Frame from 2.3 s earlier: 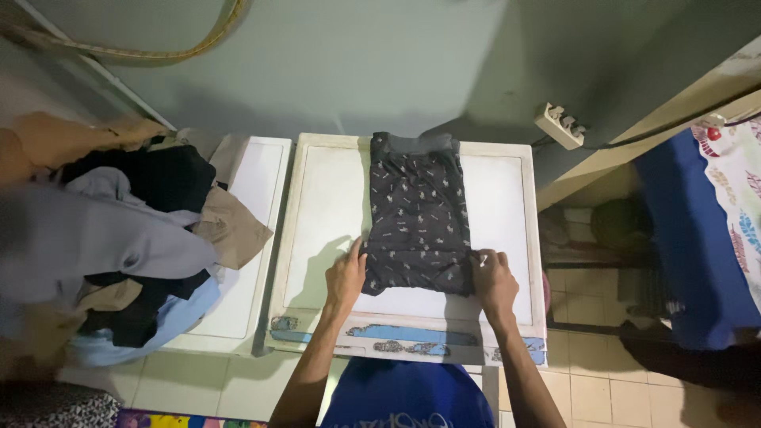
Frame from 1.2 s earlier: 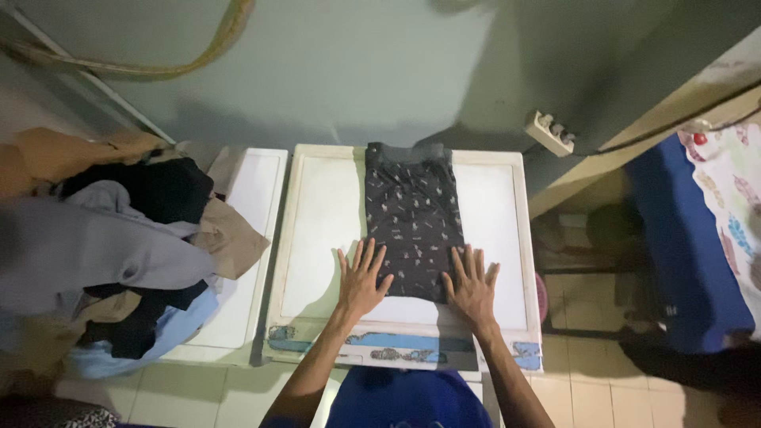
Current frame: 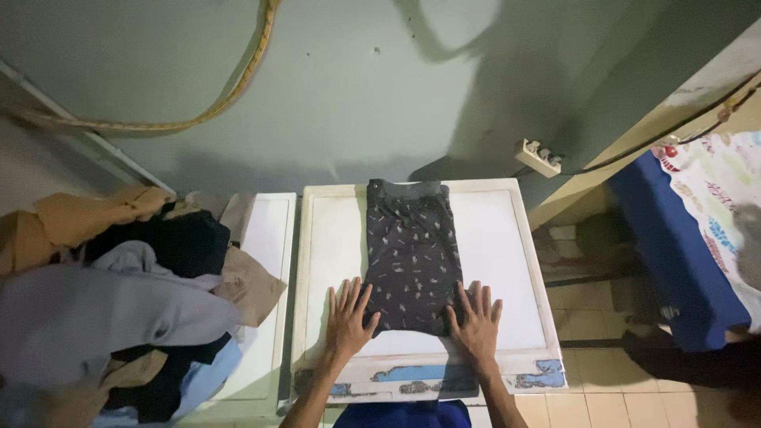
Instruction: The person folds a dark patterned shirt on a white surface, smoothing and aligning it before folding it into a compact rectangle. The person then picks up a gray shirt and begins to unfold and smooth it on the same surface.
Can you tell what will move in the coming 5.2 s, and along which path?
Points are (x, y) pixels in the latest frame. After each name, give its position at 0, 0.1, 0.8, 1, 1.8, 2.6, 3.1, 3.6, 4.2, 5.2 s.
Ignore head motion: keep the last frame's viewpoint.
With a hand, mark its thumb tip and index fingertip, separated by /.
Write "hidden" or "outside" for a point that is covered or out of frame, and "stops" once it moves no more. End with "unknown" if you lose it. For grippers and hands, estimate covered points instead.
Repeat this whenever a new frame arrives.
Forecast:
left hand: (378, 314)/(368, 284) (379, 313)/(368, 284) (374, 310)/(363, 283) (373, 311)/(361, 284) (369, 312)/(357, 305) (369, 309)/(362, 294) (410, 336)/(408, 300) (408, 330)/(409, 297) (386, 323)/(390, 294) (386, 327)/(380, 302)
right hand: (449, 309)/(461, 282) (448, 309)/(460, 283) (450, 308)/(460, 283) (452, 307)/(460, 283) (455, 309)/(474, 290) (451, 308)/(465, 286) (428, 338)/(438, 305) (442, 330)/(440, 302) (440, 329)/(437, 303) (446, 318)/(443, 307)

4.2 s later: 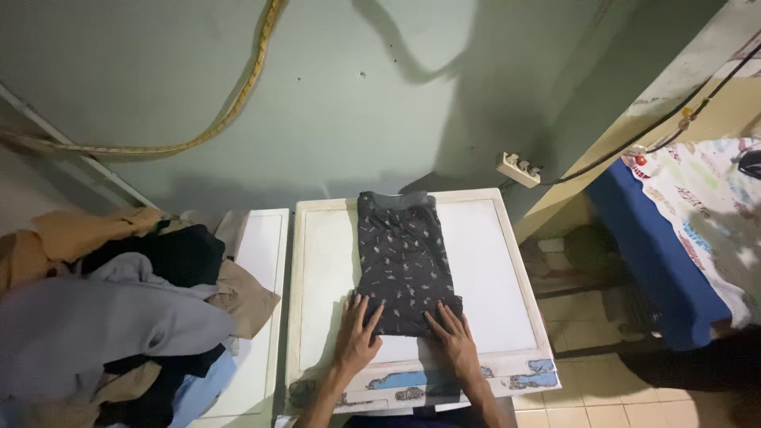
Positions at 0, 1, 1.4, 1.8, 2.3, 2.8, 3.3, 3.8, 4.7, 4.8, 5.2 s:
left hand: (378, 335)/(381, 305) (378, 339)/(372, 314) (366, 339)/(370, 313) (358, 335)/(363, 309) (355, 322)/(355, 305) (357, 316)/(353, 301) (359, 291)/(350, 288) (370, 290)/(361, 272) (381, 305)/(371, 276) (376, 302)/(367, 276) (358, 299)/(355, 274)
right hand: (432, 340)/(428, 313) (437, 328)/(434, 317) (435, 343)/(429, 313) (450, 337)/(440, 319) (466, 316)/(451, 313) (464, 322)/(461, 308) (454, 294)/(454, 288) (436, 288)/(445, 270) (418, 304)/(431, 279) (419, 303)/(432, 277) (438, 297)/(445, 274)

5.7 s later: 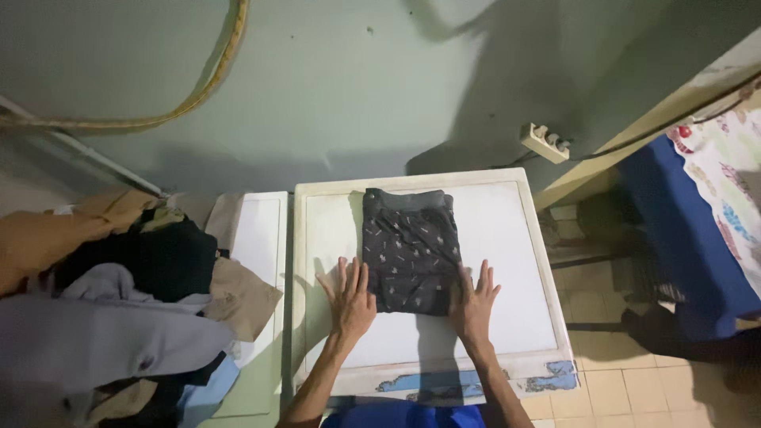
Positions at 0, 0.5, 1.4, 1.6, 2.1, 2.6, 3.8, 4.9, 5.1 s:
dark patterned garment: (410, 252) (410, 253) (415, 256) (416, 258) (414, 277) (413, 278) (410, 280) (412, 268) (412, 268)
left hand: (368, 293)/(362, 267) (387, 281)/(382, 259) (374, 277)/(377, 269) (375, 276)/(374, 266) (374, 300)/(374, 295) (402, 341)/(402, 306) (379, 341)/(379, 309) (375, 282)/(358, 273) (374, 281)/(357, 272)
right hand: (454, 290)/(461, 267) (437, 286)/(437, 268) (456, 289)/(457, 277) (448, 289)/(454, 277) (445, 312)/(452, 298) (420, 345)/(429, 310) (457, 338)/(455, 313) (460, 280)/(466, 268) (460, 279)/(468, 268)

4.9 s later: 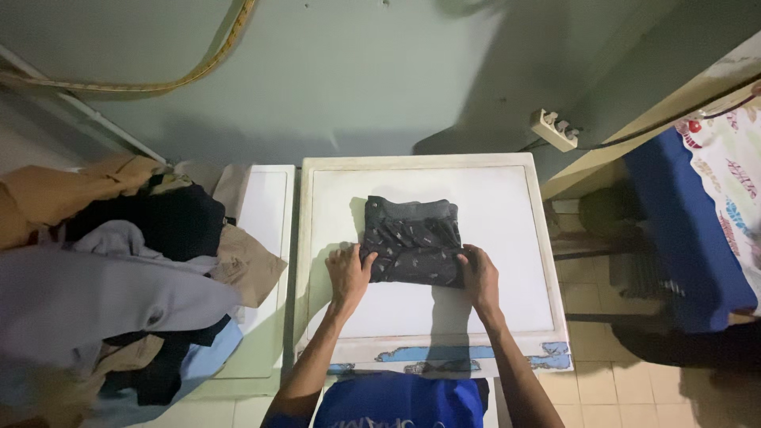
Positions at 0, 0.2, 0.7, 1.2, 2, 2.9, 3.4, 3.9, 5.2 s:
dark patterned garment: (413, 243) (412, 243) (414, 243) (412, 241) (412, 243) (412, 245) (411, 248) (413, 250) (410, 276)
left hand: (375, 255)/(359, 246) (374, 254)/(358, 245) (367, 247)/(360, 247) (385, 245)/(376, 247) (369, 242)/(360, 231) (364, 249)/(359, 246) (415, 270)/(409, 249) (408, 278)/(401, 248) (372, 309)/(385, 283)
right hand: (459, 256)/(466, 245) (459, 255)/(467, 246) (467, 254)/(470, 252) (455, 247)/(461, 249) (468, 247)/(473, 238) (472, 256)/(471, 250) (433, 266)/(440, 247) (443, 273)/(456, 249) (462, 321)/(460, 294)

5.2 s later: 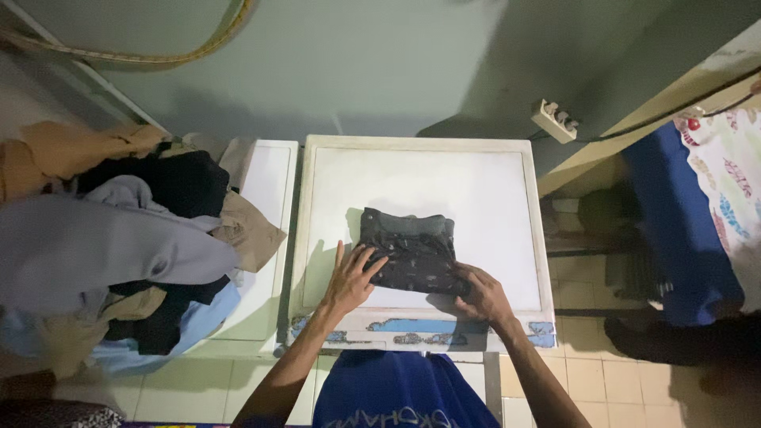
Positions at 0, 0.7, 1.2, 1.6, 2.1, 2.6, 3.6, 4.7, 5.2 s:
dark patterned garment: (409, 252) (416, 235) (418, 236) (416, 236) (415, 237) (412, 231) (385, 197) (357, 149) (360, 152)
left hand: (370, 282)/(384, 257) (372, 217)/(365, 208) (370, 218)/(367, 212) (374, 215)/(366, 220) (371, 213)/(367, 215) (402, 239)/(402, 221) (367, 217)/(363, 184) (340, 157)/(337, 131) (347, 174)/(342, 147)
right hand: (458, 298)/(457, 271) (466, 224)/(469, 221) (469, 222)/(473, 218) (459, 219)/(464, 221) (460, 217)/(464, 217) (420, 239)/(434, 218) (391, 215)/(417, 181) (361, 163)/(387, 130) (372, 182)/(385, 152)

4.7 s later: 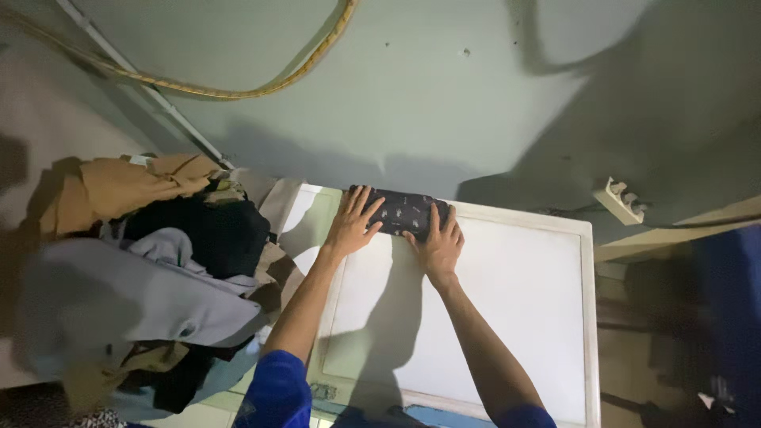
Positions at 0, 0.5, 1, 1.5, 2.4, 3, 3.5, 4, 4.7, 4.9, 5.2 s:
dark patterned garment: (400, 214) (404, 223) (384, 211) stops
gray shirt: (140, 294) (140, 294) (140, 294) (140, 294) (140, 294) (155, 272) (166, 268) (208, 276) (300, 310) (334, 308) (366, 305)
left hand: (381, 224)/(382, 197) (387, 247)/(387, 220) (375, 343)/(382, 330) (366, 384)/(370, 366) (222, 393)/(219, 377) (115, 312)/(62, 294) (128, 315)/(112, 305) (217, 340)/(204, 328) (367, 363)/(360, 323) (372, 354)/(362, 318) (390, 337)/(385, 316)
right hand: (403, 235)/(435, 205) (413, 261)/(432, 232) (425, 344)/(426, 321) (456, 364)/(452, 343) (338, 327)/(336, 306) (216, 305)/(215, 261) (240, 288)/(236, 276) (309, 286)/(308, 263) (410, 315)/(414, 296) (444, 323)/(447, 306) (478, 337)/(488, 316)

